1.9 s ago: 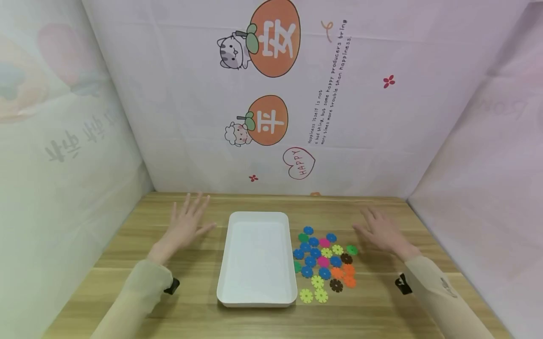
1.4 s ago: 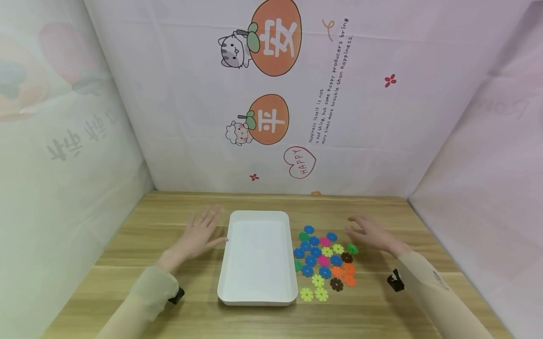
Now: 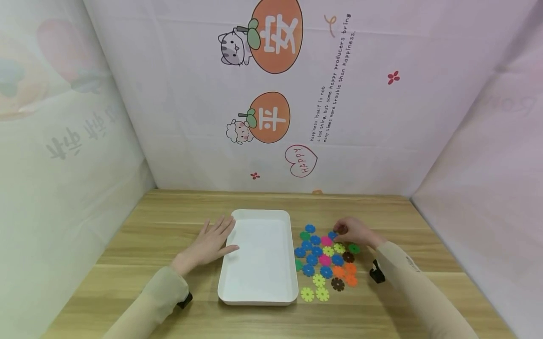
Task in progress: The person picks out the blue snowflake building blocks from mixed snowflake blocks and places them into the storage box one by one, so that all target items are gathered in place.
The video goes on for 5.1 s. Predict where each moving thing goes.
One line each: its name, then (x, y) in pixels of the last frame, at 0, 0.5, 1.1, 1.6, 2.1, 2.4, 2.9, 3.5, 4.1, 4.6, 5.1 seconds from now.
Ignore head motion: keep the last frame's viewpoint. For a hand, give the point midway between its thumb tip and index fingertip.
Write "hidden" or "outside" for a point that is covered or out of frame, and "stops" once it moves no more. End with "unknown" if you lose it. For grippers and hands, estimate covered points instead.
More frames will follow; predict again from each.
blue snowflake block: (333, 235) (333, 235) (333, 235) (334, 235) (335, 235) (335, 235) (334, 235) (337, 234) (336, 234) (316, 238) (295, 242)
right hand: (338, 236) (338, 237) (339, 236) (340, 236) (341, 236) (341, 235) (340, 237) (344, 236) (344, 231) (326, 235) (305, 240)

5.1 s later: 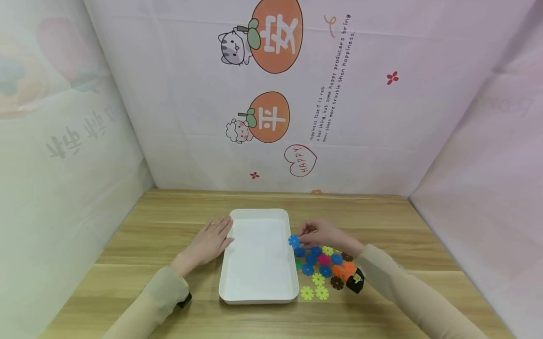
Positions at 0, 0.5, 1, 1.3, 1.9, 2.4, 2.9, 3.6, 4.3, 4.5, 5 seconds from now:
blue snowflake block: (294, 241) (267, 259) (249, 273) (245, 277) (242, 281) stops
right hand: (304, 239) (276, 257) (258, 271) (254, 273) (252, 276) (257, 273) (287, 247) (317, 225) stops

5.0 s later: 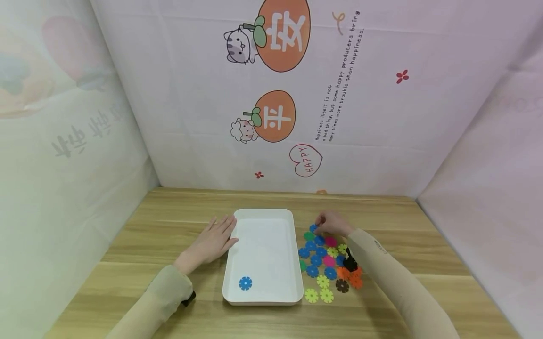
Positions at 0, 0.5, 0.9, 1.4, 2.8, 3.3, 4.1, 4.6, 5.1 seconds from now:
blue snowflake block: (314, 228) (315, 227) (311, 225) (281, 237) (249, 268) stops
right hand: (322, 230) (324, 228) (319, 223) (291, 233) (257, 264) (255, 265) (256, 264) (264, 258) (301, 237)

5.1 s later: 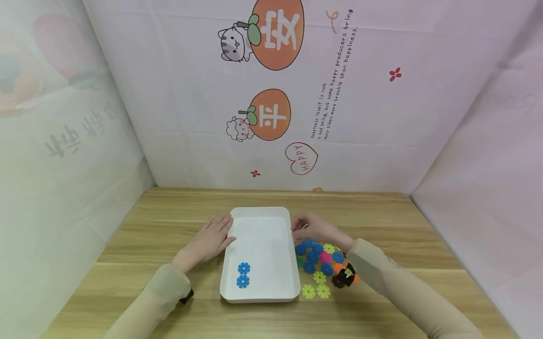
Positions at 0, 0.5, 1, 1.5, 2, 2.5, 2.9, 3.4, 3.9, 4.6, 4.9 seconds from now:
blue snowflake block: (316, 238) (316, 238) (316, 238) (316, 238) (316, 238) (316, 237) (315, 237) (316, 237) (304, 227) (273, 234) (259, 242)
right hand: (298, 234) (319, 229) (322, 237) (322, 238) (323, 235) (321, 237) (322, 238) (322, 234) (312, 224) (282, 230) (268, 238)

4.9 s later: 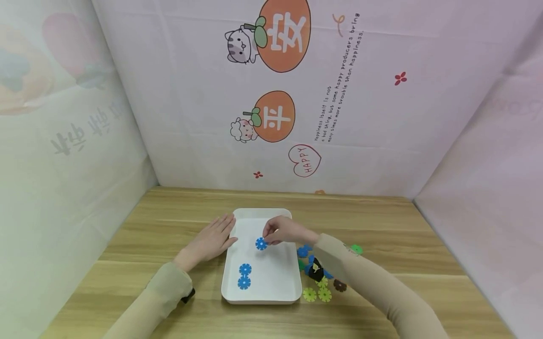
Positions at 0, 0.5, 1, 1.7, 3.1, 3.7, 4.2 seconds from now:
blue snowflake block: (261, 244) (251, 253) (251, 256) (247, 257) stops
right hand: (270, 240) (259, 249) (258, 251) (255, 251) (323, 245) (325, 252) (325, 253)

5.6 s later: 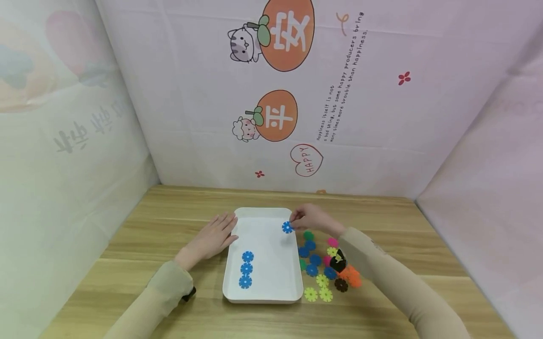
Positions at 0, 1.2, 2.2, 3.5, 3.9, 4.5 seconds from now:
blue snowflake block: (288, 227) (250, 244) stops
right hand: (296, 226) (257, 240) (263, 237) (322, 245) (319, 248) (317, 247)

